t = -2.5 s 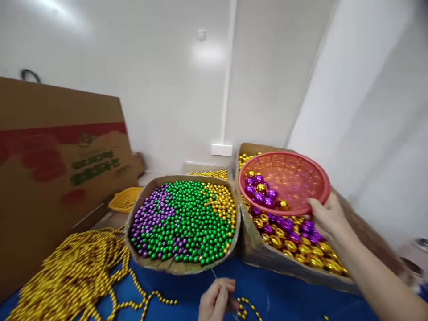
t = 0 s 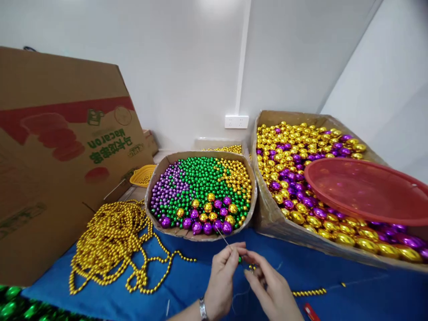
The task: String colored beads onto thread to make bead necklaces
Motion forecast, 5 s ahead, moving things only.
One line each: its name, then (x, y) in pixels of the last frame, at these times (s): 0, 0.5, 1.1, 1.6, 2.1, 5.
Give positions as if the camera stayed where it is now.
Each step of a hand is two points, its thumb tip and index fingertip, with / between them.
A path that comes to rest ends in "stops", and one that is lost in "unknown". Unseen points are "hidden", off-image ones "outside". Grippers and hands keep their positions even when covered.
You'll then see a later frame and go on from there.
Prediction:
long beading needle: (225, 239) (249, 246) (252, 241) (244, 240) (240, 243) (225, 247)
small green bead: (239, 259) (256, 265) (260, 265) (256, 268) (253, 269) (241, 273)
large gold bead: hidden hidden hidden (228, 210) (229, 213) (233, 259)
left hand: (236, 248)/(246, 251) (228, 234)/(233, 224) (228, 220)/(233, 206) (230, 211)/(229, 202) (229, 214)/(228, 206) (209, 223)/(214, 222)
right hand: (248, 268)/(243, 254) (258, 272)/(257, 250) (265, 272)/(261, 252) (258, 277)/(252, 259) (256, 277)/(248, 258) (246, 283)/(241, 266)

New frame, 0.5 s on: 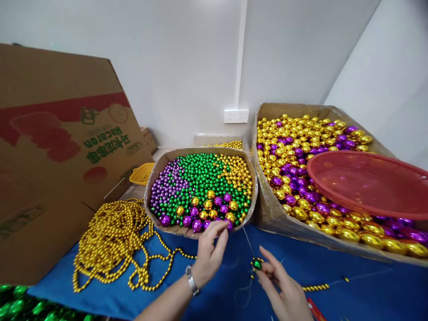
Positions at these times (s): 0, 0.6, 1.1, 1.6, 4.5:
long beading needle: (249, 244) (253, 240) (245, 239) (240, 242) (226, 245)
small green bead: (257, 264) (261, 264) (257, 267) (254, 269) (242, 272)
large gold bead: hidden hidden (228, 208) (228, 212) (234, 257)
left hand: (228, 233)/(233, 223) (228, 218)/(233, 204) (230, 210)/(229, 200) (229, 213)/(227, 204) (208, 222)/(214, 221)
right hand: (260, 270)/(258, 248) (266, 271)/(263, 250) (260, 276)/(253, 258) (257, 276)/(249, 257) (248, 282)/(242, 265)

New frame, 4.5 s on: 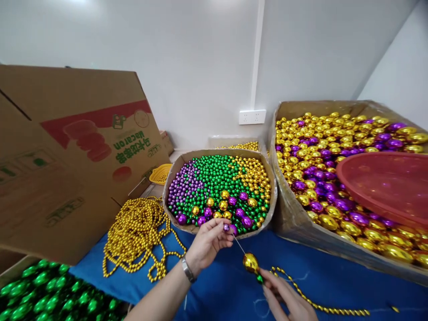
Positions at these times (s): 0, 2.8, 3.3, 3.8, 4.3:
long beading needle: (241, 249) hidden hidden (213, 306) (217, 306)
small green bead: (259, 278) (243, 311) stops
large gold bead: (250, 262) hidden hidden outside outside
small purple bead: (226, 227) hidden hidden outside outside
large green bead: hidden hidden (150, 281) (189, 265) (192, 275)
left hand: (223, 222)/(229, 222) (77, 317)/(73, 312) (136, 277)/(152, 260) (183, 263)/(185, 252) (195, 285)/(192, 257)

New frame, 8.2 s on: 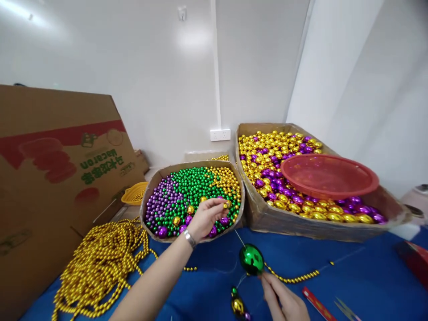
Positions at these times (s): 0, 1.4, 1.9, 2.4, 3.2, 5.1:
long beading needle: (241, 241) (267, 274) (296, 266) (327, 257) (245, 276) (237, 263)
small green bead: (234, 291) hidden (219, 268) stops
large gold bead: (237, 307) (227, 253) stops
small purple bead: (247, 316) (220, 258) stops
large green bead: (251, 259) (256, 299) (241, 285) (229, 275) (214, 280) (214, 280)
small gold bead: (226, 205) (268, 273) (250, 278) (236, 283) stops
large purple bead: hidden hidden hidden hidden (214, 233) (249, 280)
left hand: (225, 203)/(228, 201) (264, 264)/(268, 265) (270, 320)/(273, 304) (230, 260)/(237, 251) (214, 230)/(216, 222) (221, 231)/(225, 227)
right hand: (266, 286)/(257, 277) (263, 289)/(255, 279) (299, 284)/(286, 274) (322, 287)/(312, 270) (265, 308)/(256, 296) (264, 307)/(254, 292)

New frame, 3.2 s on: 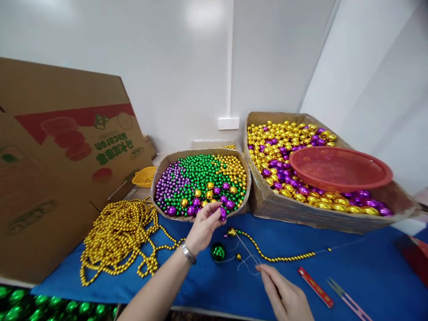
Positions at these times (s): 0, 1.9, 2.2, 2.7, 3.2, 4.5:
long beading needle: (247, 251) (241, 240) (241, 239) (241, 242) (240, 242) (244, 234)
large purple bead: (221, 213) (251, 254) (252, 253) (249, 255) (248, 255) (255, 253)
small green bead: hidden hidden (224, 210) (226, 220) (228, 222) (247, 240)
left hand: (221, 210)/(222, 204) (226, 213)/(230, 210) (224, 207)/(228, 206) (225, 215)/(226, 216) (227, 217)/(228, 218) (229, 212)/(229, 209)

